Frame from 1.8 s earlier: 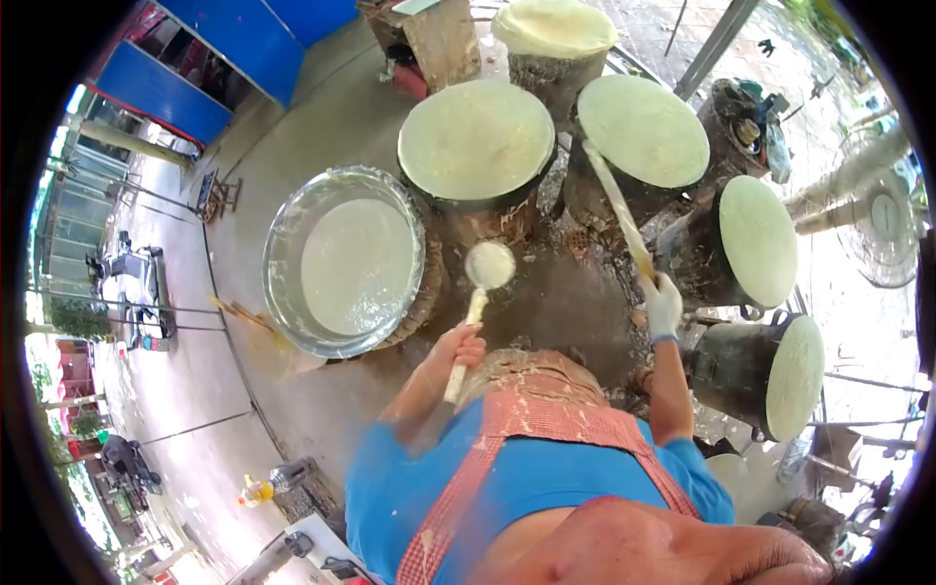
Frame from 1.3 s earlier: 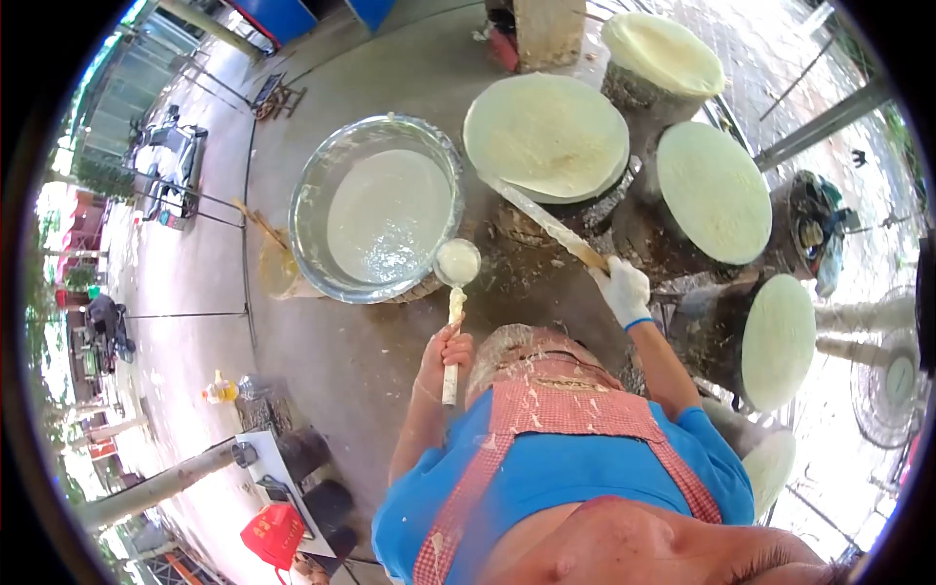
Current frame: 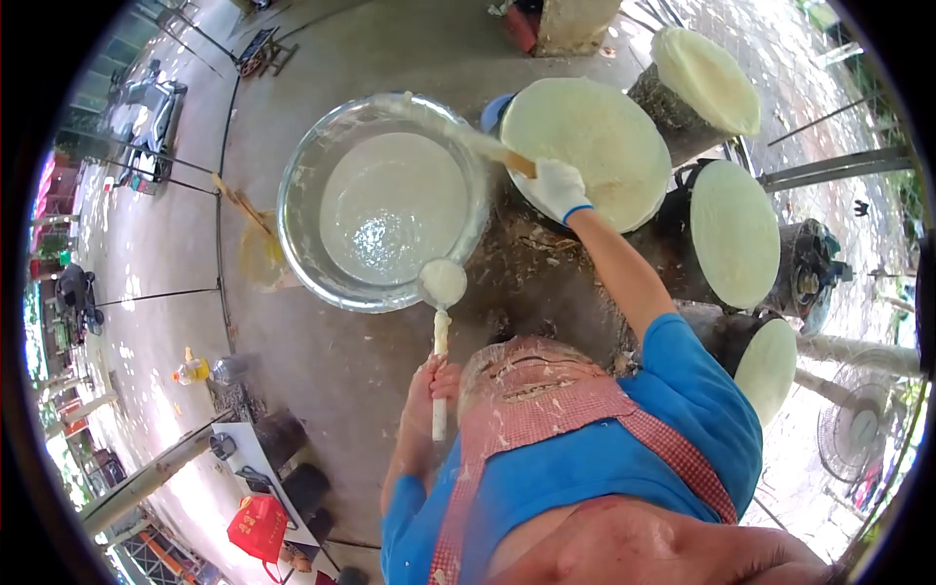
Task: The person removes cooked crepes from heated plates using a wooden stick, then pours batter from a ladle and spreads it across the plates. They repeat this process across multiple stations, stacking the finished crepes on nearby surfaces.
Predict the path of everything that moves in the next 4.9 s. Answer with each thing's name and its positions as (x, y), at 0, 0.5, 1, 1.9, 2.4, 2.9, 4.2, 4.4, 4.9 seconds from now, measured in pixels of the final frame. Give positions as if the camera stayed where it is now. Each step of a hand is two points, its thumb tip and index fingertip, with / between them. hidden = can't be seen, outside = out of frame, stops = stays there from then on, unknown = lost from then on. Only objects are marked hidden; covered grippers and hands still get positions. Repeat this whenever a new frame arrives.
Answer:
metal ladle with pale handle: (442, 333) (448, 338) (510, 300) (564, 246) (435, 255) (383, 262) (598, 368) (623, 481) (604, 581)
long flat wooden stick: (468, 137) (494, 201) (641, 144) (772, 113) (557, 88) (428, 245) (592, 417) (568, 505) outside
large round crepe: (588, 151) (586, 148) (659, 55) (708, 83) stops
left hand: (439, 355)/(451, 341) (444, 357)/(455, 346) (506, 323)/(518, 307) (565, 271)/(573, 259) (444, 283)/(446, 261) (387, 271)/(387, 279) (577, 362)/(583, 378) (621, 471)/(617, 485) (600, 578)/(609, 576)
right hand: (531, 180)/(542, 174) (573, 218)/(579, 206) (716, 30)/(717, 33) (748, 122)/(743, 124) (621, 118)/(619, 110) (472, 253)/(490, 244) (553, 472)/(556, 464) (515, 533)/(516, 531) outside

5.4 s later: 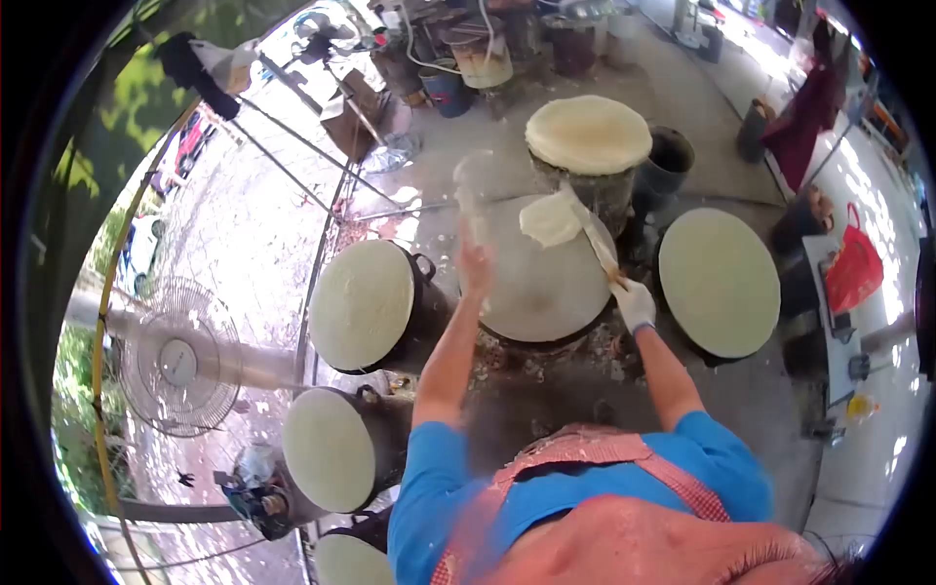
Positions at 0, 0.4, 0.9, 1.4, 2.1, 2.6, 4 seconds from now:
metal ladle with pale handle: (469, 216) (459, 346) (468, 357) (479, 359) (478, 382) (481, 424) (463, 487)
long flat wooden stick: (592, 234) (576, 249) (556, 269) (573, 215) (545, 256) (508, 239) (592, 331)
left hand: (486, 255)/(467, 225) (470, 385)/(457, 361) (477, 395)/(460, 367) (496, 397)/(473, 374) (500, 415)/(473, 396) (510, 446)/(478, 434) (475, 519)/(465, 497)
right hand: (605, 283)/(604, 289) (576, 291)/(575, 285) (589, 288)/(586, 282) (598, 244)/(599, 248) (590, 247)/(580, 246) (575, 243)/(573, 246) (610, 386)/(613, 379)

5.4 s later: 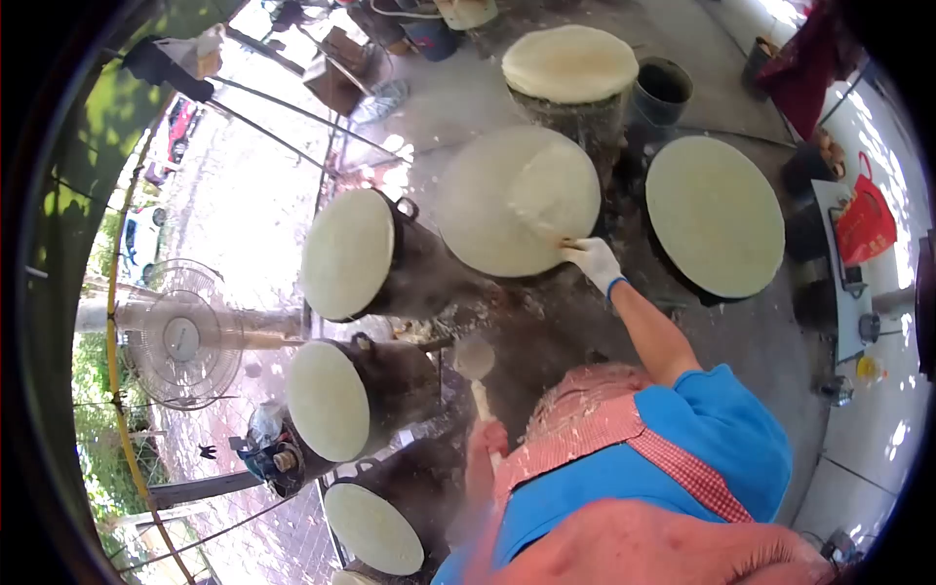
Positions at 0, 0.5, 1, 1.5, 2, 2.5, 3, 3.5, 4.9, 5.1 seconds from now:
metal ladle with pale handle: (480, 395) (450, 397) (451, 309) (470, 311) (441, 437) outside (661, 557) hidden outside outside
long flat wooden stick: (538, 227) (584, 207) (582, 228) (542, 269) (416, 350) outside (622, 584) outside outside outside
left hand: (485, 417)/(484, 430) (456, 417)/(463, 401) (453, 324)/(451, 337) (479, 316)/(478, 317) (451, 450)/(449, 430) outside (661, 554)/(663, 552) outside outside outside
right hand: (575, 248)/(578, 244) (607, 241)/(606, 238) (615, 252)/(620, 248) (581, 307)/(585, 299) (494, 350)/(493, 343) (531, 579)/(522, 573) (597, 583)/(583, 582) outside (452, 576)/(447, 570) (440, 578)/(437, 576)

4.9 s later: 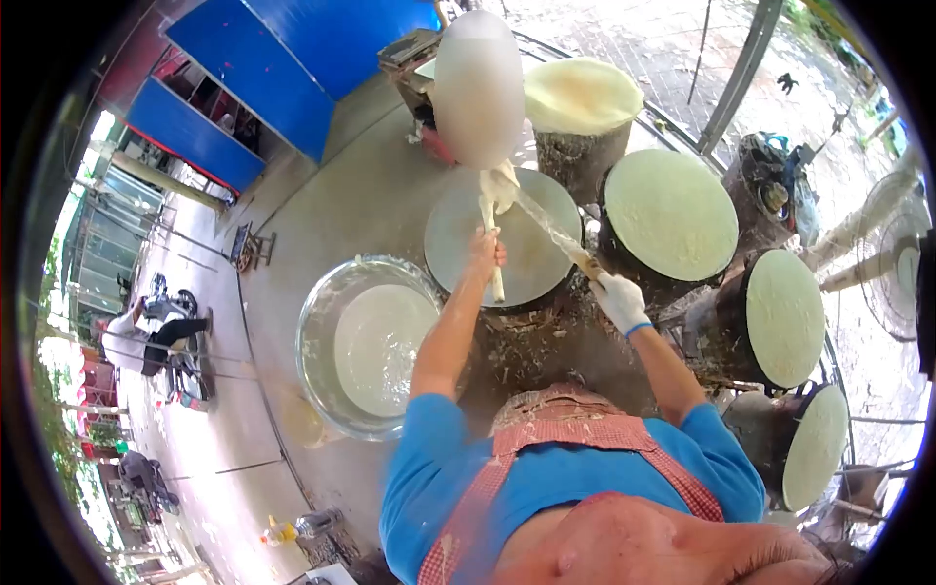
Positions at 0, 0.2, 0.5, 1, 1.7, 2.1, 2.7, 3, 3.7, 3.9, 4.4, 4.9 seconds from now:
metal ladle with pale handle: (488, 219) (477, 205) (427, 185) (433, 315) (438, 325) (442, 330) (438, 357) (438, 375) (438, 402) (430, 407) (407, 434) (398, 457)
long flat wooden stick: (556, 234) (572, 220) (560, 213) (492, 225) (511, 228) (501, 230) (499, 182) (507, 250) (493, 255) (574, 271) (502, 328) (550, 296)
left hand: (497, 234)/(485, 224) (480, 237)/(470, 212) (446, 217)/(424, 196) (435, 351)/(424, 323) (443, 363)/(428, 337) (457, 364)/(438, 346) (459, 382)/(432, 363) (462, 401)/(433, 384) (462, 429)/(436, 416) (453, 437)/(430, 420) (412, 458)/(410, 439) (404, 483)/(412, 458)
right hand: (598, 288)/(605, 285) (605, 268)/(604, 259) (576, 251)/(578, 248) (522, 261)/(525, 256) (549, 244)/(555, 253) (554, 233)/(548, 235) (546, 202)/(540, 203) (564, 232)/(556, 233) (546, 229)/(548, 229) (643, 259)/(642, 259) (536, 370)/(543, 362) (569, 343)/(574, 336)

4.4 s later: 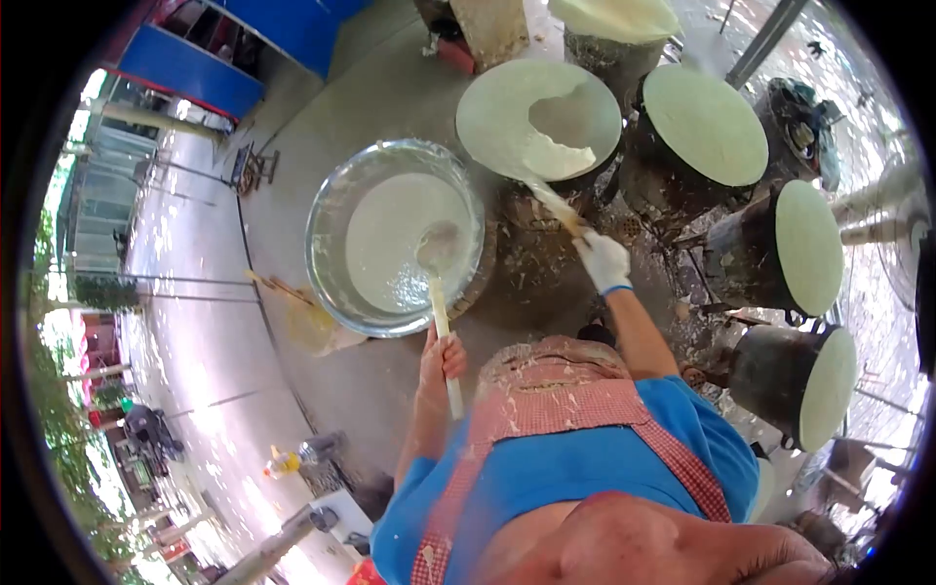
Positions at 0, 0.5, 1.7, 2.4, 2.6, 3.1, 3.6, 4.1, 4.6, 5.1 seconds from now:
metal ladle with pale handle: (440, 310) (435, 328) (517, 265) (470, 273) (468, 265) (486, 158) (488, 193) (595, 235) (756, 350) (791, 349)
long flat wooden stick: (547, 197) (600, 165) (592, 69) (575, 128) (611, 93) (612, 134) (576, 175) (721, 192) (757, 490) (788, 436)
left hand: (445, 338)/(443, 317) (441, 362)/(451, 330) (519, 288)/(526, 272) (466, 289)/(478, 278) (465, 280)/(479, 265) (489, 168)/(487, 176) (494, 207)/(503, 216) (574, 246)/(595, 249) (746, 343)/(751, 359) (786, 344)/(787, 357)
right hand: (583, 243)/(588, 237) (619, 215)/(622, 211) (626, 107)/(626, 110) (614, 172)/(612, 167) (632, 133)/(631, 136) (643, 159)/(649, 162) (618, 216)/(627, 204) (709, 250)/(713, 259) (744, 490)/(736, 493) (758, 467)/(749, 475)

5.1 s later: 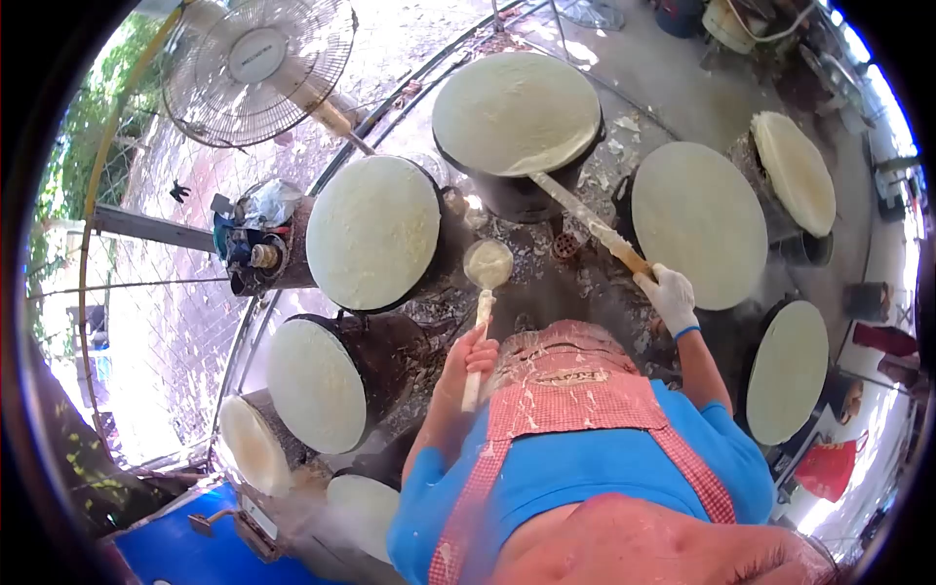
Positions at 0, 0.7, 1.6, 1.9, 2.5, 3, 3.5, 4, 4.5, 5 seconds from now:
metal ladle with pale handle: (483, 314) (489, 296) (469, 252) (474, 250) (486, 250) (551, 241) (530, 271) (481, 284) (502, 254) (495, 158)
long flat wooden stick: (592, 224) (505, 178) (402, 66) (405, 25) outside outside (473, 15) (435, 161) (591, 96) (604, 97)
large round crepe: (516, 114) (516, 114) (493, 86) (500, 68) (537, 43) (628, 54) (578, 29) (513, 101) stops
left hand: (480, 326)/(494, 318) (490, 305)/(498, 299) (470, 266)/(468, 268) (475, 266)/(473, 268) (485, 267)/(482, 270) (545, 258)/(553, 254) (526, 289)/(538, 279) (479, 300)/(472, 313) (497, 269)/(514, 258) (493, 159)/(498, 161)
right hand: (641, 276)/(654, 275) (566, 220)/(579, 208) (486, 56)/(493, 56) (486, 25)/(496, 25) outside (672, 9)/(674, 13) (560, 24)/(559, 22) (508, 161)/(513, 143) (616, 137)/(617, 134) (628, 145)/(630, 142)

